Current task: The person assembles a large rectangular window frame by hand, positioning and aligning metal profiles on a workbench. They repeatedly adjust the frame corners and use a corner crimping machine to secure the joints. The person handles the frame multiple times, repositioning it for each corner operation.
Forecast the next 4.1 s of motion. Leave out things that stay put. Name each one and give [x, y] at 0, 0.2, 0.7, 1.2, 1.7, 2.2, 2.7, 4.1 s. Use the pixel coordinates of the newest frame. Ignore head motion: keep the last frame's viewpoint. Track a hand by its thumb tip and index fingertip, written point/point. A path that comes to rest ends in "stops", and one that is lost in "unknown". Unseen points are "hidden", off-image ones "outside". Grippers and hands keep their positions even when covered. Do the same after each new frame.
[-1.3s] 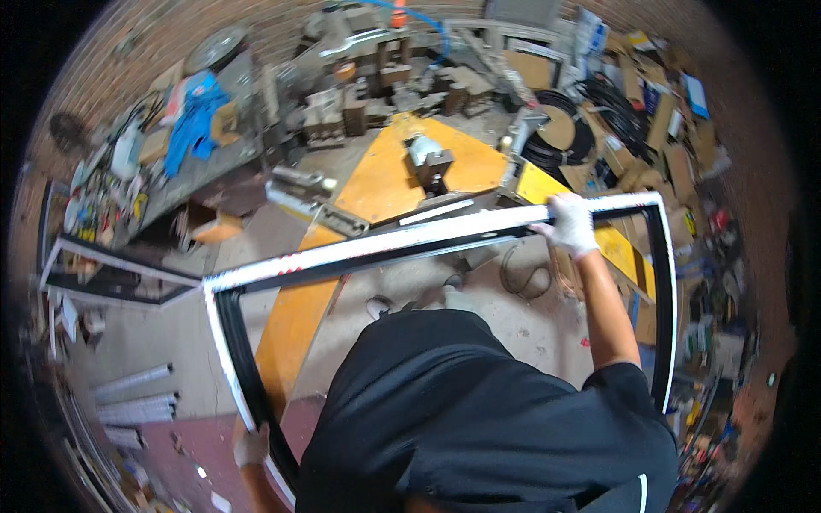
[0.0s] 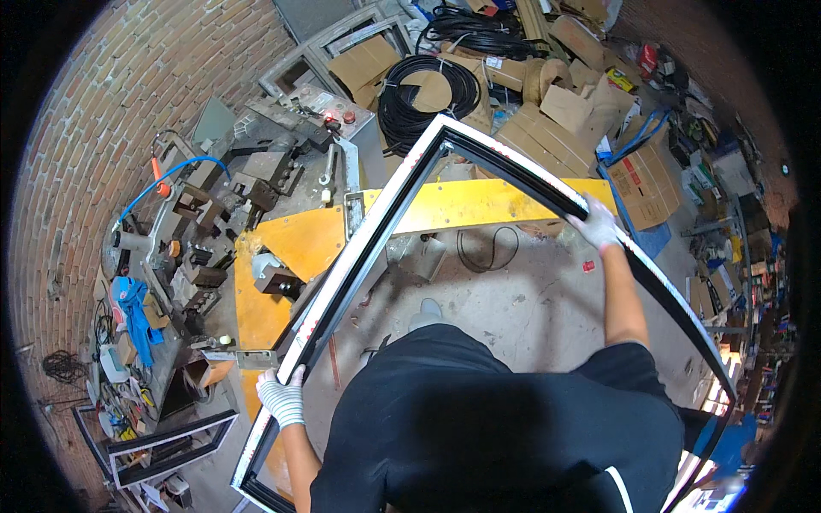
large white and black window frame: [443, 127] [443, 126] [420, 105] [303, 139] [235, 184] [223, 236] [240, 241] [242, 239]
left hand: [302, 373]/[274, 372] [300, 376]/[271, 378] [279, 403]/[255, 408] [254, 457]/[238, 464] [252, 474]/[241, 484] [282, 491]/[274, 503] [297, 480]/[288, 490] [298, 476]/[261, 477]
right hand: [570, 216]/[584, 195] [601, 236]/[616, 233] [612, 223]/[630, 214] [565, 203]/[584, 188] [501, 191]/[521, 171] [461, 205]/[478, 180] [451, 207]/[468, 188] [509, 225]/[511, 176]

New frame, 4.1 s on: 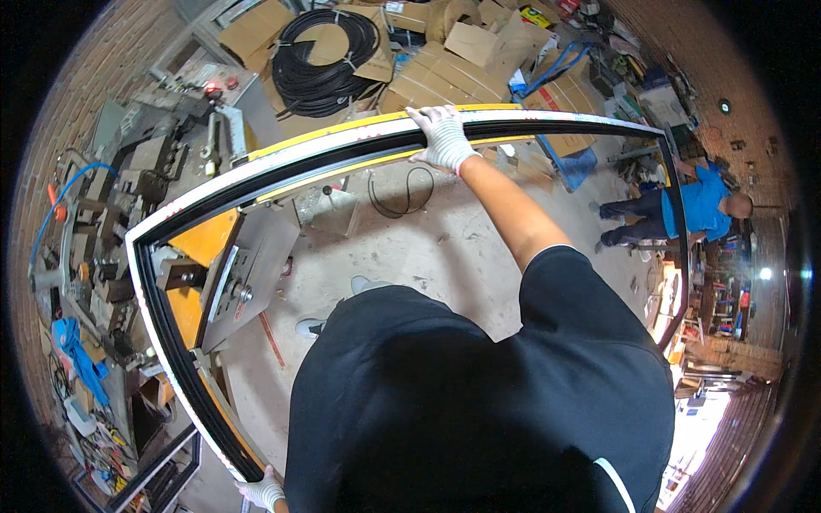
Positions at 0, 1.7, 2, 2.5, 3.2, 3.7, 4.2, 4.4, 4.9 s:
left hand: [269, 471]/[236, 483] [227, 397]/[185, 404] [177, 307]/[155, 308] [165, 280]/[160, 295] [167, 279]/[163, 295] [170, 280]/[165, 296] [166, 278]/[162, 292] [141, 276]/[125, 282] [78, 270]/[68, 268]
right hand: [413, 160]/[408, 109] [289, 173]/[266, 141] [218, 207]/[207, 184] [199, 222]/[203, 195] [199, 221]/[199, 208] stops

